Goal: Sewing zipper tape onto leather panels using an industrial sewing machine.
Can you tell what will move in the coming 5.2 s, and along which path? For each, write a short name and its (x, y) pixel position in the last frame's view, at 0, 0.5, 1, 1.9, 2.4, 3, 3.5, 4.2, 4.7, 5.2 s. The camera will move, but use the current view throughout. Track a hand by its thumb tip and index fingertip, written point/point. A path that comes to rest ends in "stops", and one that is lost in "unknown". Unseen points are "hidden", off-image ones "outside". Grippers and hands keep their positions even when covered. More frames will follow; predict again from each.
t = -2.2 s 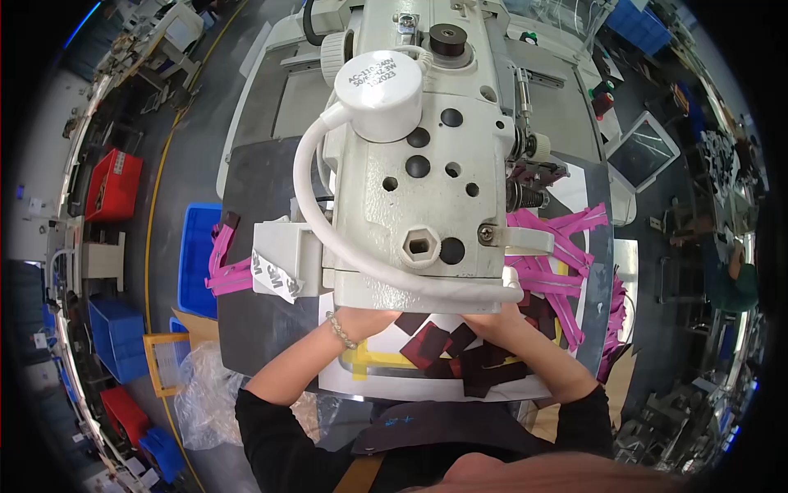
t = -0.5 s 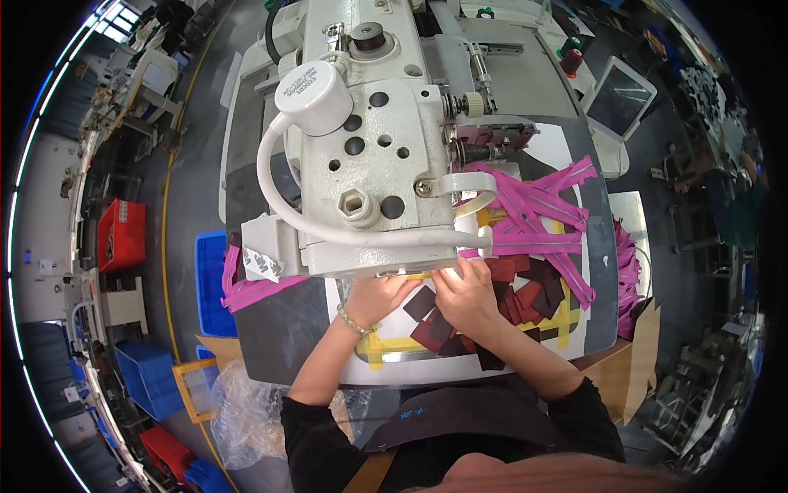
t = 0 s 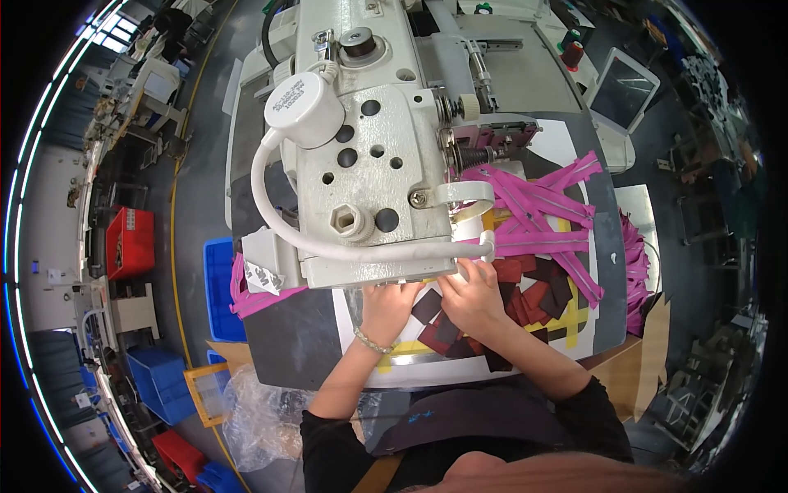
pink zipper tape: (537, 242) (537, 242) (537, 242) (537, 242) (537, 242) (537, 242) (537, 242) (542, 244) (539, 260) (484, 272)
left hand: (421, 285)/(418, 271) (420, 288)/(420, 272) (419, 287)/(419, 268) (411, 281)/(414, 258) (386, 267)/(381, 242) (383, 258)/(375, 230) (420, 287)/(400, 253) (419, 285)/(401, 256) (393, 266)/(392, 257) (412, 273)/(406, 260)
right hand: (449, 291)/(441, 273) (447, 290)/(442, 273) (446, 290)/(441, 267) (445, 289)/(442, 278) (453, 296)/(441, 281) (452, 288)/(441, 273) (455, 286)/(450, 274) (459, 236)/(465, 205) (459, 258)/(468, 263) (463, 253)/(466, 272)

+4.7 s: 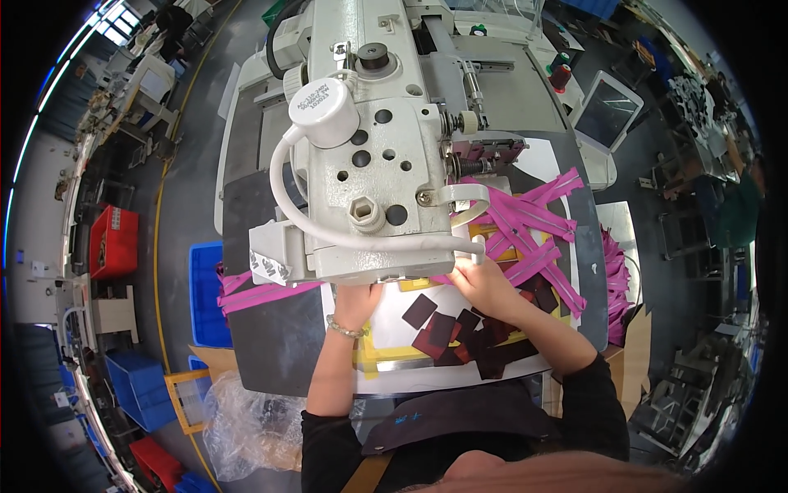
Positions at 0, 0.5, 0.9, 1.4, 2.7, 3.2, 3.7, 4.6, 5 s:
pink zipper tape: (523, 269) (471, 280) (519, 280) (451, 308) (451, 337) (462, 342) (461, 341) (406, 349) (403, 351)
left hand: (380, 276)/(379, 266) (400, 282)/(394, 269) (403, 282)/(400, 263) (403, 284)/(403, 274) (411, 297)/(420, 287) (412, 305)/(411, 298) (414, 300)/(427, 271) (392, 308)/(398, 302) (389, 311)/(396, 309)
right hand: (447, 267)/(454, 273) (450, 263)/(452, 281) (418, 263)/(422, 251) (419, 281)/(428, 296) (425, 287)/(427, 281) (429, 311)/(419, 299) (430, 310)/(424, 301) (420, 321)/(418, 315) (405, 301)/(394, 313)

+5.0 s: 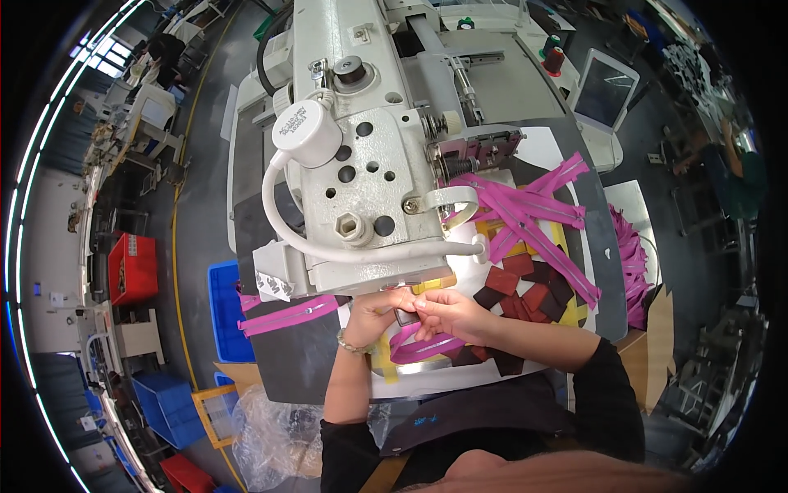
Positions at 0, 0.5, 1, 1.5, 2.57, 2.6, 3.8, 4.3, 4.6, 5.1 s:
pink zipper tape: (419, 351) (427, 347) (419, 360) (409, 354) (415, 356) (415, 356) (417, 358) (419, 360) (419, 360) (429, 363)
dark leather tab: (408, 317) (398, 342) (391, 347) (398, 336) (398, 330) (398, 330) (400, 304) (400, 303) (398, 301) (397, 297)
left hand: (404, 313)/(411, 310) (397, 332)/(407, 331) (395, 338)/(402, 333) (389, 330)/(395, 320) (392, 320)/(388, 318) (392, 320)/(388, 318) (400, 304)/(395, 298) (402, 298)/(392, 308) (399, 293)/(388, 307) (397, 289)/(382, 306)
right hand: (418, 302)/(409, 315) (418, 322)/(410, 326) (398, 350)/(408, 362) (408, 345)/(413, 342) (409, 351)/(419, 349) (409, 351)/(419, 349) (409, 324)/(415, 325) (408, 321)/(414, 323) (404, 323)/(408, 324) (406, 328)/(411, 327)

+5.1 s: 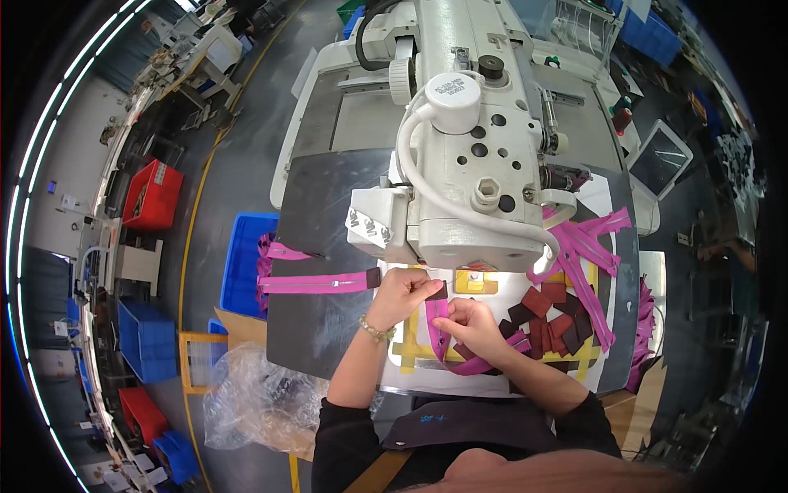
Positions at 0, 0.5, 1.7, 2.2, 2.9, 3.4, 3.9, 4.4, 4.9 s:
pink zipper tape: (448, 364) (449, 363) (450, 363) (450, 363) (450, 363) (451, 361) (454, 358) (459, 349) (460, 346)
dark leather tab: (436, 291) (435, 288) (435, 290) (435, 289) (434, 288) (430, 281) (430, 280) (398, 277) (389, 269)
left hand: (439, 283)/(419, 296) (439, 281)/(420, 296) (438, 282)/(414, 298) (439, 281)/(414, 297) (438, 278)/(413, 295) (434, 274)/(407, 289) (432, 272)/(406, 288) (452, 316)/(454, 298) (459, 325)/(476, 306)
right hand: (436, 324)/(439, 325) (435, 324)/(440, 324) (436, 322)/(447, 328) (436, 322)/(447, 327) (436, 323)/(447, 328) (440, 326)/(457, 320) (492, 335)/(508, 334) (531, 318)/(543, 325) (518, 317)/(531, 322)

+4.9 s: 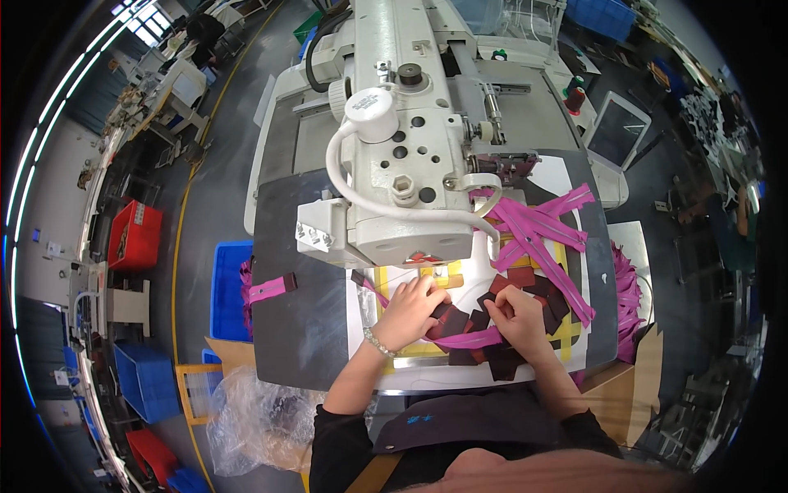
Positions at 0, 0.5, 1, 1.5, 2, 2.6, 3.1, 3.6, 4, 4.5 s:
pink zipper tape: (437, 341) (409, 318) (319, 336) (346, 337) (359, 298) (359, 323) (364, 328) (364, 329) (371, 343) (374, 344)
left hand: (433, 322)/(447, 301) (432, 361)/(443, 356) (296, 369)/(303, 368) (339, 340)/(339, 333) (373, 280)/(353, 270) (352, 270)/(353, 264) (353, 272)/(341, 265) (353, 267)/(358, 256) (375, 283)/(379, 291) (383, 269)/(386, 271)
right hand: (488, 305)/(501, 308) (489, 303)/(498, 302) (485, 303)/(494, 301) (485, 302)/(493, 300) (485, 301)/(492, 301) (482, 302)/(491, 301) stops

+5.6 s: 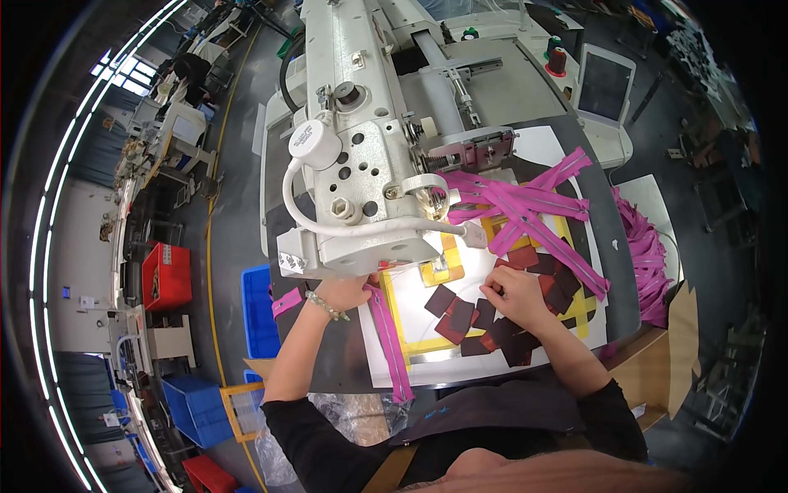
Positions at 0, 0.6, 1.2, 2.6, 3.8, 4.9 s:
pink zipper tape: (389, 341) (375, 289) (269, 286) (312, 298) (365, 331) (367, 329)
left hand: (368, 290)/(370, 281) (302, 275)/(292, 255) (267, 284)/(247, 274) (343, 288)/(350, 294) (366, 295)/(357, 294) (362, 288)/(363, 301)

